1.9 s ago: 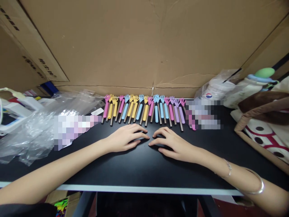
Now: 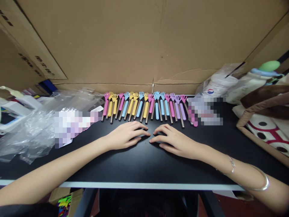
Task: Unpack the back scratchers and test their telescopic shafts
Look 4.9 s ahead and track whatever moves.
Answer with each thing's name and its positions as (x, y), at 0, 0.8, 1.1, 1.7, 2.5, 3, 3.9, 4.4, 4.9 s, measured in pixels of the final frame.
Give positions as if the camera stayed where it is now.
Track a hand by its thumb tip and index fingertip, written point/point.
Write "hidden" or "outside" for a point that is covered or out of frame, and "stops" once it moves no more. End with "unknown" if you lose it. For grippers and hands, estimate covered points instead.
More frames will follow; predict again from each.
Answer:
pink telescopic back scratcher: (189, 111) (189, 111) (189, 111) (189, 112) (194, 102) (157, 114) (144, 119) (144, 115) (144, 116)
left hand: (141, 138)/(149, 135) (141, 138)/(149, 135) (140, 138)/(149, 135) (140, 138)/(149, 135) (141, 138)/(150, 136) (142, 128)/(150, 127) (139, 119)/(141, 115) (137, 117)/(139, 113) (136, 116)/(138, 112)
right hand: (161, 145)/(150, 142) (185, 108)/(181, 108) (193, 109)/(195, 110) (189, 117)/(190, 113) (194, 112)/(192, 107) (174, 124)/(168, 124) (172, 117)/(170, 110) (166, 117)/(167, 116) (167, 119)/(168, 118)

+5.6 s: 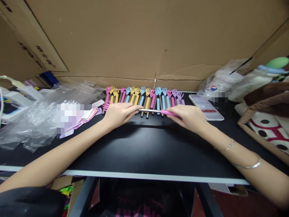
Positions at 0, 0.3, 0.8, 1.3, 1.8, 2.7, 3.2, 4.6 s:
pink telescopic back scratcher: (145, 110) (145, 111) (145, 112) (145, 113) (146, 112) (146, 113) (145, 115) (146, 116)
left hand: (138, 111)/(140, 107) (136, 110)/(142, 106) (136, 110)/(143, 106) (137, 111)/(142, 108) (140, 114)/(142, 110) (140, 115)/(142, 111) (139, 113)/(144, 110) (141, 118)/(144, 115)
right hand: (167, 116)/(168, 112) (167, 116)/(166, 113) (167, 116)/(163, 120) (165, 117)/(164, 120) (167, 116)/(167, 114) (166, 117)/(164, 114) (163, 120)/(160, 122) (164, 119)/(165, 116)

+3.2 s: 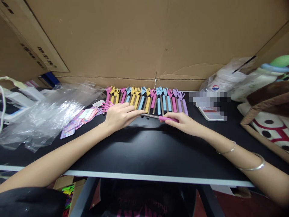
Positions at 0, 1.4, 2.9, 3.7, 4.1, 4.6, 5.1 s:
left hand: (139, 114)/(144, 110) (142, 118)/(144, 116) (143, 119)/(144, 118) (143, 118)/(145, 115) (143, 116)/(145, 112) (143, 118)/(147, 111) (143, 119)/(145, 116)
right hand: (164, 120)/(160, 122) (164, 120)/(165, 116) (165, 120)/(166, 116) (165, 120)/(165, 116) (165, 120)/(165, 115) (164, 120)/(162, 119) (164, 121)/(167, 121)

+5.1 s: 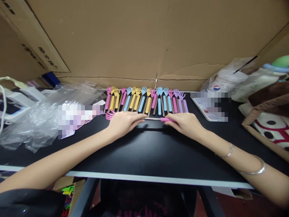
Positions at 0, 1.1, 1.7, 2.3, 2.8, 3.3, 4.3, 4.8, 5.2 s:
pink telescopic back scratcher: (147, 119) (147, 118) (148, 122) (147, 118) (146, 120) (145, 120) (148, 125) (147, 121) (146, 118)
left hand: (144, 120)/(146, 117) (143, 119)/(144, 120) (145, 124)/(145, 127) (144, 120)/(146, 115) (143, 120)/(145, 116) (144, 120)/(143, 118) (147, 127)/(144, 133) (144, 123)/(142, 122) (139, 120)/(133, 121)
right hand: (164, 122)/(167, 121) (167, 120)/(166, 114) (166, 121)/(166, 117) (164, 121)/(165, 117) (164, 124)/(164, 124) (163, 124)/(169, 124) (165, 124)/(168, 122) (164, 123)/(166, 119) (168, 122)/(174, 121)

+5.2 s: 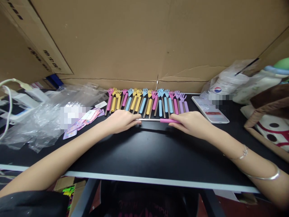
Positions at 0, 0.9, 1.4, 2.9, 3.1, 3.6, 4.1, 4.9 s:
pink telescopic back scratcher: (147, 120) (147, 120) (147, 120) (146, 121) (146, 122) (147, 123) (148, 126) (146, 123)
left hand: (141, 121)/(134, 122) (141, 121)/(132, 120) (141, 121)/(133, 121) (144, 122)/(136, 120) (145, 123)/(136, 121) (143, 124)/(137, 123) (145, 128)/(139, 133) (145, 123)/(137, 122)
right hand: (169, 123)/(175, 123) (168, 124)/(171, 134) (168, 124)/(170, 124) (167, 125)/(170, 132) (167, 126)/(172, 134) (166, 127)/(168, 127) (167, 128)/(175, 128) (164, 128)/(168, 131)

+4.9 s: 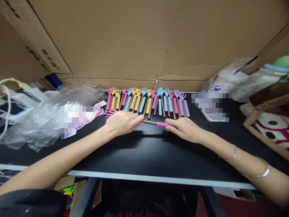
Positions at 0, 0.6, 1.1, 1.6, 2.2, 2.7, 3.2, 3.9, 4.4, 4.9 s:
left hand: (145, 122)/(136, 121) (145, 124)/(138, 122) (146, 126)/(144, 129) (139, 118)/(136, 116) (138, 119)/(131, 118) (140, 116)/(134, 117) (137, 113)/(134, 115) (140, 123)/(134, 123) (142, 125)/(137, 128) (141, 121)/(135, 121)
right hand: (164, 126)/(167, 129) (164, 127)/(169, 126) (166, 125)/(169, 124) (168, 120)/(175, 119) (169, 121)/(175, 121) (168, 122)/(173, 123) (166, 123)/(171, 127) (168, 124)/(172, 124) (168, 122)/(177, 123) (168, 123)/(173, 123)

